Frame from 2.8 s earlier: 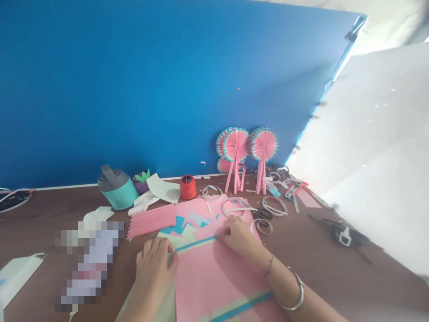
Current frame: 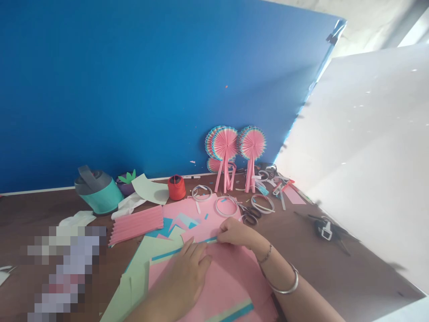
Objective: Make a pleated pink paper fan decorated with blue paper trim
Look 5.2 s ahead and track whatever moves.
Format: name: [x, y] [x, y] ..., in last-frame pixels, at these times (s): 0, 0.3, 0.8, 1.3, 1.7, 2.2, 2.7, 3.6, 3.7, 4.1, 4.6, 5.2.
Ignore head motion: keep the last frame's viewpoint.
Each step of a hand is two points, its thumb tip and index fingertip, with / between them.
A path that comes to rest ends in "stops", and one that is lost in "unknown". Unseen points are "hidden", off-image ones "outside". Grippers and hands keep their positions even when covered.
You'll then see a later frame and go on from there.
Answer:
pink paper sheet with blue trim: [201, 284] [202, 285] [201, 285] [201, 284] [201, 282] [200, 276] [184, 282] [181, 255] [183, 247] [190, 208] [202, 257] [199, 241]
left hand: [201, 270]/[212, 262] [203, 271]/[212, 262] [207, 271]/[214, 256] [207, 273]/[212, 259] [204, 270]/[211, 261] [195, 247]/[201, 237] [194, 242]/[195, 250] [167, 213]/[170, 215] [165, 210]/[168, 210] [153, 195]/[155, 190] [166, 297]/[183, 294] [174, 282]/[184, 277]
right hand: [223, 241]/[229, 239] [224, 240]/[231, 235] [225, 240]/[231, 238] [228, 238]/[233, 241] [224, 233]/[233, 241] [219, 233]/[220, 236] [211, 236]/[209, 243] [236, 197]/[236, 195] [229, 196]/[227, 190] [230, 192]/[222, 187] [245, 279]/[222, 273] [229, 259]/[218, 256]

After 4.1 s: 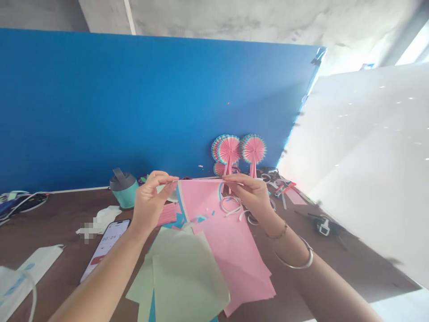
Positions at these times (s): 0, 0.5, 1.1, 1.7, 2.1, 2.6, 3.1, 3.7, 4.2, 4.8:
pink paper sheet with blue trim: [201, 195] [210, 241] [207, 230] [208, 229] [208, 228] [207, 228] [207, 227] [207, 227] [208, 228] [203, 221]
light green paper sheet: [188, 279] [188, 279] [188, 279] [188, 279] [188, 279] [188, 279] [188, 279] [188, 279] [188, 279] [196, 263]
left hand: [176, 184]/[176, 182] [182, 269]/[195, 268] [187, 259]/[195, 256] [190, 259]/[194, 266] [188, 255]/[189, 262] [186, 254]/[188, 261] [189, 255]/[214, 247] [186, 257]/[199, 256] [180, 257]/[196, 257] [201, 246]/[200, 262]
right hand: [231, 184]/[225, 181] [246, 262]/[227, 256] [232, 246]/[224, 244] [234, 247]/[230, 252] [234, 242]/[238, 250] [235, 243]/[239, 248] [235, 245]/[220, 243] [237, 249]/[229, 252] [246, 251]/[234, 252] [225, 243]/[222, 247]

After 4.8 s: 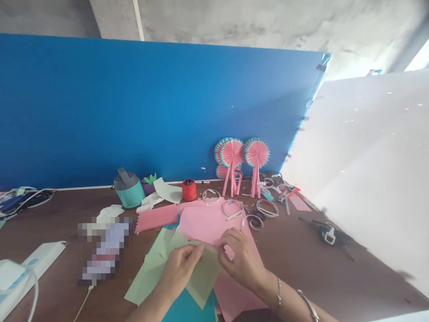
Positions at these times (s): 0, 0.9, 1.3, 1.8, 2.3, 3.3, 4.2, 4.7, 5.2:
pink paper sheet with blue trim: [204, 224] [205, 221] [197, 184] [201, 221] [203, 226] [203, 224] [203, 224] [203, 218] [198, 199]
light green paper sheet: [196, 267] [184, 276] stops
left hand: [201, 249]/[199, 266] [206, 233]/[211, 236] [188, 217]/[193, 216] [201, 246]/[209, 243] [186, 250]/[187, 258] [184, 247]/[182, 254] [175, 255]/[191, 255] [174, 247]/[180, 251] [195, 221]/[201, 221]
right hand: [226, 248]/[222, 252] [226, 243]/[223, 250] [228, 234]/[220, 224] [226, 239]/[224, 245] [227, 242]/[226, 249] [228, 241]/[232, 245] [230, 246]/[231, 252] [230, 235]/[230, 241] [219, 233]/[210, 221]

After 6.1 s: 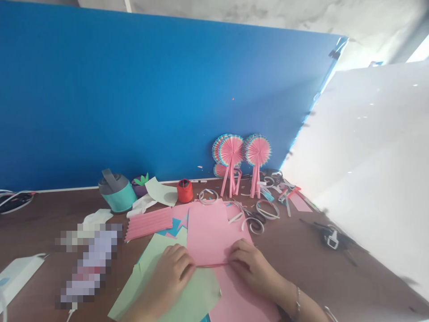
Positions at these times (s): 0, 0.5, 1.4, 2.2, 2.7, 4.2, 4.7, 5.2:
pink paper sheet with blue trim: [209, 235] [208, 233] [208, 233] [208, 233] [208, 233] [208, 232] [212, 224] [215, 224]
light green paper sheet: [181, 286] [181, 286] [181, 286] [181, 286] [181, 286] [181, 286] [169, 249] [176, 236]
left hand: [192, 264]/[193, 272] [194, 272]/[190, 268] [188, 253]/[185, 263] [187, 253]/[185, 262] [195, 260]/[215, 255] [166, 257]/[178, 261] [199, 257]/[201, 255] [167, 220]/[153, 206]
right hand: [235, 259]/[230, 266] [235, 253]/[239, 261] [233, 250]/[240, 258] [231, 251]/[241, 256] [231, 256]/[215, 254] [236, 254]/[237, 259] [234, 248]/[233, 250] [236, 247]/[234, 251]

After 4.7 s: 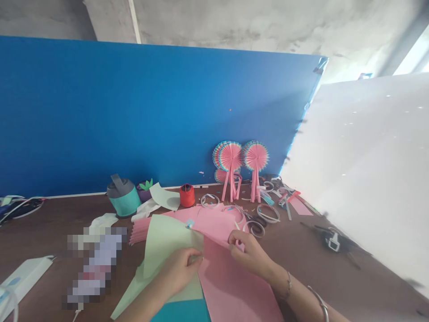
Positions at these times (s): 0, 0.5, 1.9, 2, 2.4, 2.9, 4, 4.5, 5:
pink paper sheet with blue trim: [213, 225] [217, 225] [212, 226] [210, 222] [208, 215] [207, 231] stops
light green paper sheet: [172, 252] [179, 238] [175, 281] stops
left hand: [201, 258]/[204, 257] [171, 221]/[157, 208] [214, 233]/[215, 246] [208, 229]/[208, 246] [194, 246]/[205, 238] [194, 257]/[196, 262] [191, 251]/[189, 260] stops
right hand: [235, 249]/[235, 251] [237, 248]/[235, 250] [221, 260]/[216, 263] [219, 261]/[216, 256] [225, 252]/[220, 243] [227, 252]/[218, 254] [228, 246]/[230, 254] [233, 252]/[228, 253] [234, 247]/[235, 254]

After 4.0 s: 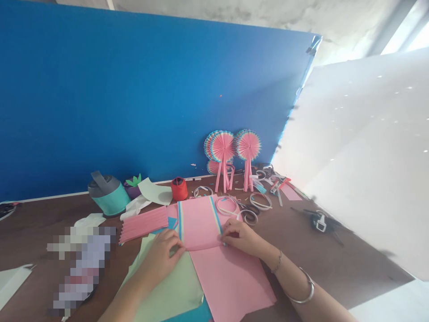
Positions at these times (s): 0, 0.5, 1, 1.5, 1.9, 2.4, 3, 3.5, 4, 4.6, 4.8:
pink paper sheet with blue trim: [200, 224] [200, 224] [200, 225] [201, 223] [201, 223] [199, 223] [199, 222] [199, 222] [197, 216] [196, 215] [196, 220]
left hand: [184, 246]/[183, 254] [185, 246]/[183, 255] [184, 246]/[182, 255] [182, 242]/[179, 251] [182, 242]/[178, 252] [180, 244]/[179, 252] [183, 248]/[198, 248] [166, 243]/[176, 247] [197, 222]/[199, 233] [193, 236]/[206, 225] [193, 244]/[204, 239]
right hand: [222, 237]/[224, 244] [227, 242]/[222, 244] [228, 237]/[229, 244] [227, 235]/[232, 240] [227, 235]/[233, 238] [228, 235]/[231, 239] [220, 243]/[212, 243] [225, 238]/[225, 244] [212, 239]/[209, 243] [216, 233]/[215, 235] [216, 245]/[217, 243]

